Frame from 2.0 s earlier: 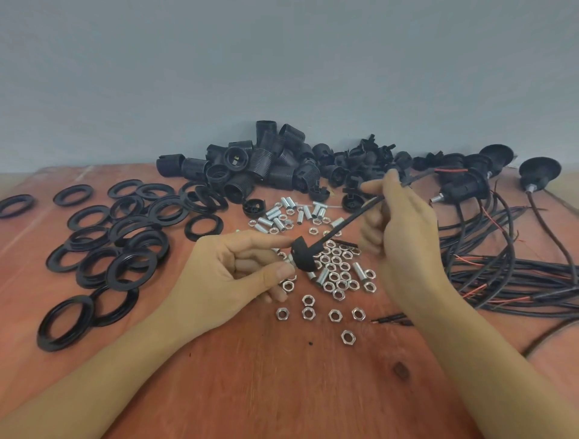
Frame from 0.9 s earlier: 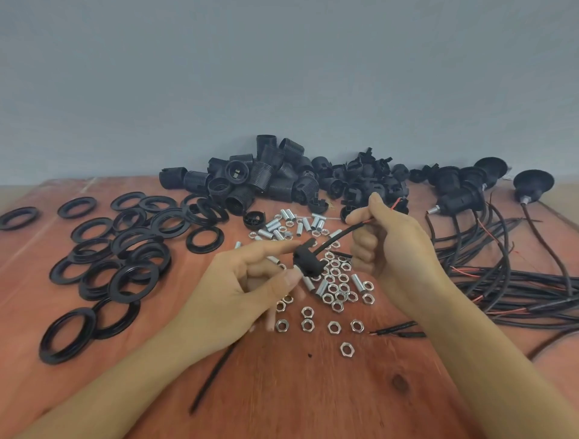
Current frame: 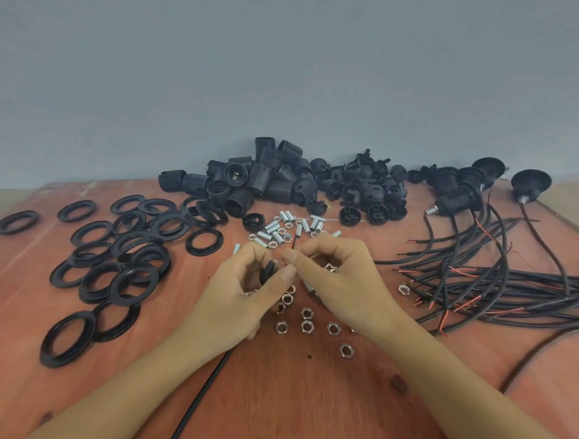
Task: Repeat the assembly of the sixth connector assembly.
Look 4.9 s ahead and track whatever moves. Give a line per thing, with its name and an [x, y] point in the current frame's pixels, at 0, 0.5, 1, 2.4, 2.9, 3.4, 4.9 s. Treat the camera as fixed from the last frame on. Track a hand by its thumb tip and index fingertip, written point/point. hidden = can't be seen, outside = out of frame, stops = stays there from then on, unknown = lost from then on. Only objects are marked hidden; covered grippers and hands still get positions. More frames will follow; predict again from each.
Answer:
black cable with red and black wires: [210, 382] [172, 395] [175, 399] hidden [171, 415] [169, 419] hidden
black socket cap with metal stem: [269, 272] [255, 272] [241, 271] hidden [245, 285] [247, 287] hidden
black threaded socket body: hidden hidden hidden [337, 238] [310, 262] [306, 264] [318, 255]
left hand: [296, 270]/[279, 274] [285, 268]/[276, 282] [278, 259]/[275, 273] unknown
right hand: [285, 250]/[282, 261] [283, 255]/[290, 263] [283, 244]/[291, 255] [330, 215]/[321, 232] [304, 219]/[304, 266] [298, 221]/[304, 263] [309, 222]/[302, 251]

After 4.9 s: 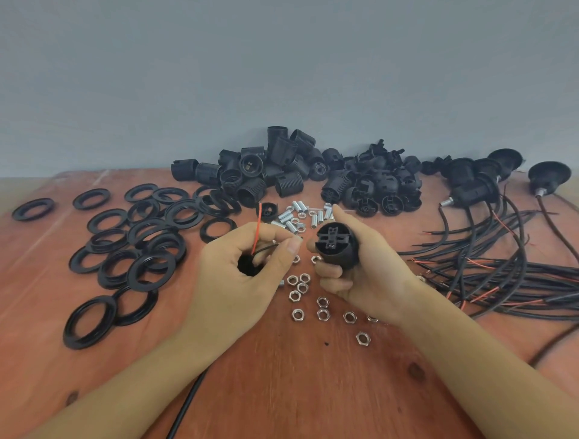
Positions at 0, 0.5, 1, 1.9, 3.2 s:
black cable with red and black wires: hidden hidden [182, 402] [199, 388] [211, 377]
black threaded socket body: [337, 243] [327, 255] [321, 258] [323, 261] [324, 245]
right hand: [329, 210]/[319, 240] [313, 233]/[313, 251] [303, 229]/[304, 247] [309, 223]/[315, 249] [309, 218]/[311, 231]

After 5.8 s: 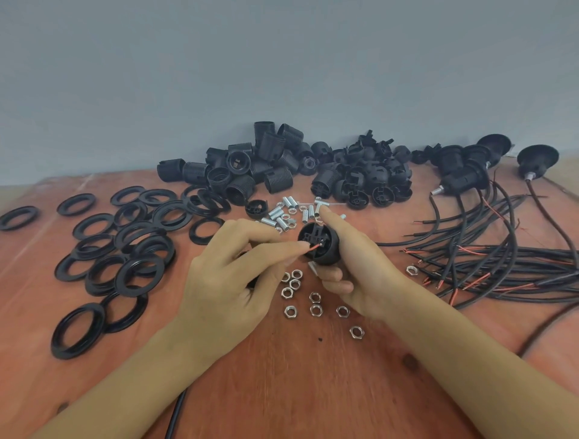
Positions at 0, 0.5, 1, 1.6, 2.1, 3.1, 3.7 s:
black cable with red and black wires: hidden hidden [176, 407] [178, 407] [174, 410] [163, 418] [174, 405]
black socket cap with metal stem: hidden hidden [257, 278] [258, 276] [255, 274] [251, 273] [247, 266]
black threaded socket body: hidden hidden [314, 246] [313, 248] [307, 247] [307, 251] [305, 258]

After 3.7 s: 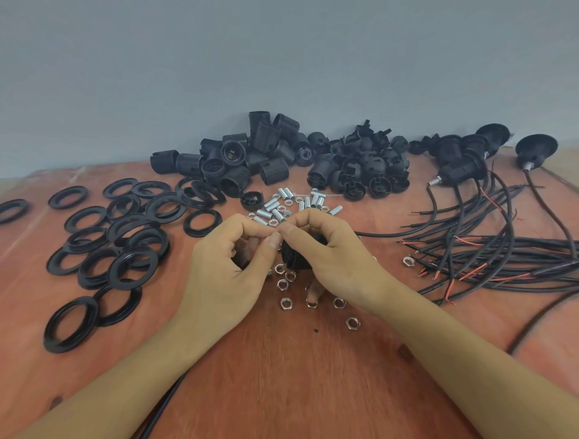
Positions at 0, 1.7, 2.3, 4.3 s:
black cable with red and black wires: [168, 398] [159, 410] [158, 408] hidden
black threaded socket body: [301, 250] [303, 239] [300, 243] [304, 238]
right hand: [279, 224]/[275, 236] [292, 210]/[278, 228] [288, 212]/[274, 231] [283, 212]/[279, 226]

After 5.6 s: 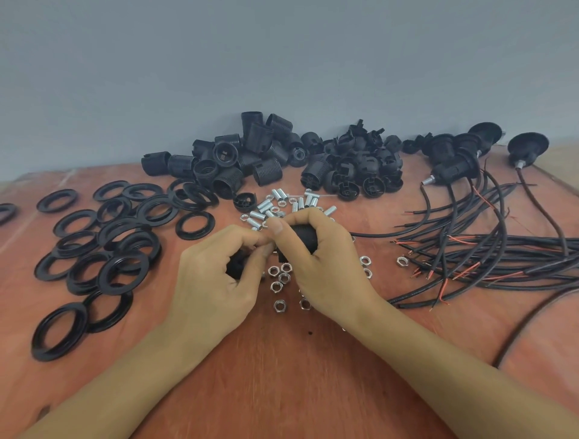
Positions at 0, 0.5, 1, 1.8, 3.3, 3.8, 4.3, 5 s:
black cable with red and black wires: hidden [188, 372] [165, 385] [175, 379] [177, 380] [192, 371] [207, 362] [202, 366]
black socket cap with metal stem: [237, 264] [249, 244] [268, 234] [275, 241] [269, 238] [258, 239] [246, 239] [264, 240]
black threaded socket body: [297, 242] [304, 224] [304, 212] [291, 224] [290, 234] [279, 222] [268, 208] [288, 223]
black plastic ring: [194, 225] [194, 225] [194, 225] [194, 225] [194, 225] [194, 225] [238, 218] [302, 208]
left hand: [269, 242]/[273, 241] [284, 250]/[264, 213] [286, 250]/[272, 189] [287, 242]/[285, 204] [291, 231]/[297, 234] unknown
right hand: [268, 219]/[268, 232] [307, 205]/[296, 213] [309, 202]/[297, 182] [296, 207]/[279, 189] [294, 199]/[299, 231] unknown

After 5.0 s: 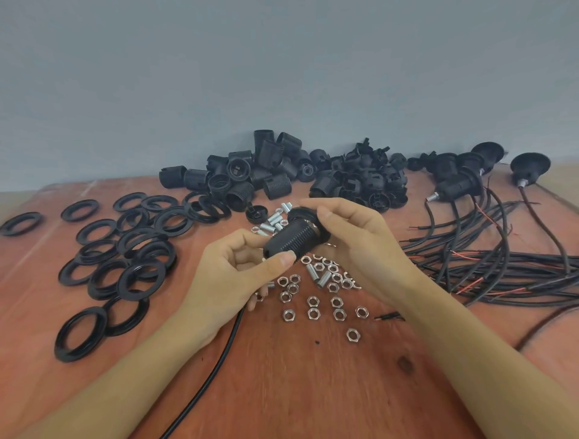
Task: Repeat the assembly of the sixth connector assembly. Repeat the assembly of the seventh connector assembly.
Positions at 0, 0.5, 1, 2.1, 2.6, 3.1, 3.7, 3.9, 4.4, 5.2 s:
black cable with red and black wires: [216, 368] [206, 368] [202, 357] [189, 368] [202, 363] [245, 334] [528, 262] [514, 259] stops
black socket cap with metal stem: [274, 251] [271, 248] [267, 251] [262, 238] [274, 234] [344, 196] [388, 187] [400, 185] [425, 179] [425, 179]
black threaded socket body: [297, 235] [294, 233] [291, 238] [280, 223] [287, 213] [369, 177] [455, 155] [428, 167] stops
black plastic ring: [310, 222] [309, 221] [308, 231] [291, 214] [294, 200] [376, 169] [449, 143] [424, 159] stops
left hand: [296, 256]/[277, 247] [277, 242]/[280, 248] [273, 242]/[280, 250] [280, 254]/[264, 229] [287, 255]/[271, 219] [283, 254]/[290, 237] [282, 257]/[294, 258] [282, 256]/[294, 258] [254, 259]/[252, 245] [294, 287]/[290, 274]
right hand: [318, 212]/[299, 208] [320, 221]/[302, 194] [316, 234]/[303, 202] [335, 190]/[333, 250] [291, 225]/[301, 213] [346, 178]/[343, 177] [445, 144]/[457, 130] [450, 148]/[455, 125] [295, 220]/[291, 210] [302, 225]/[308, 220]

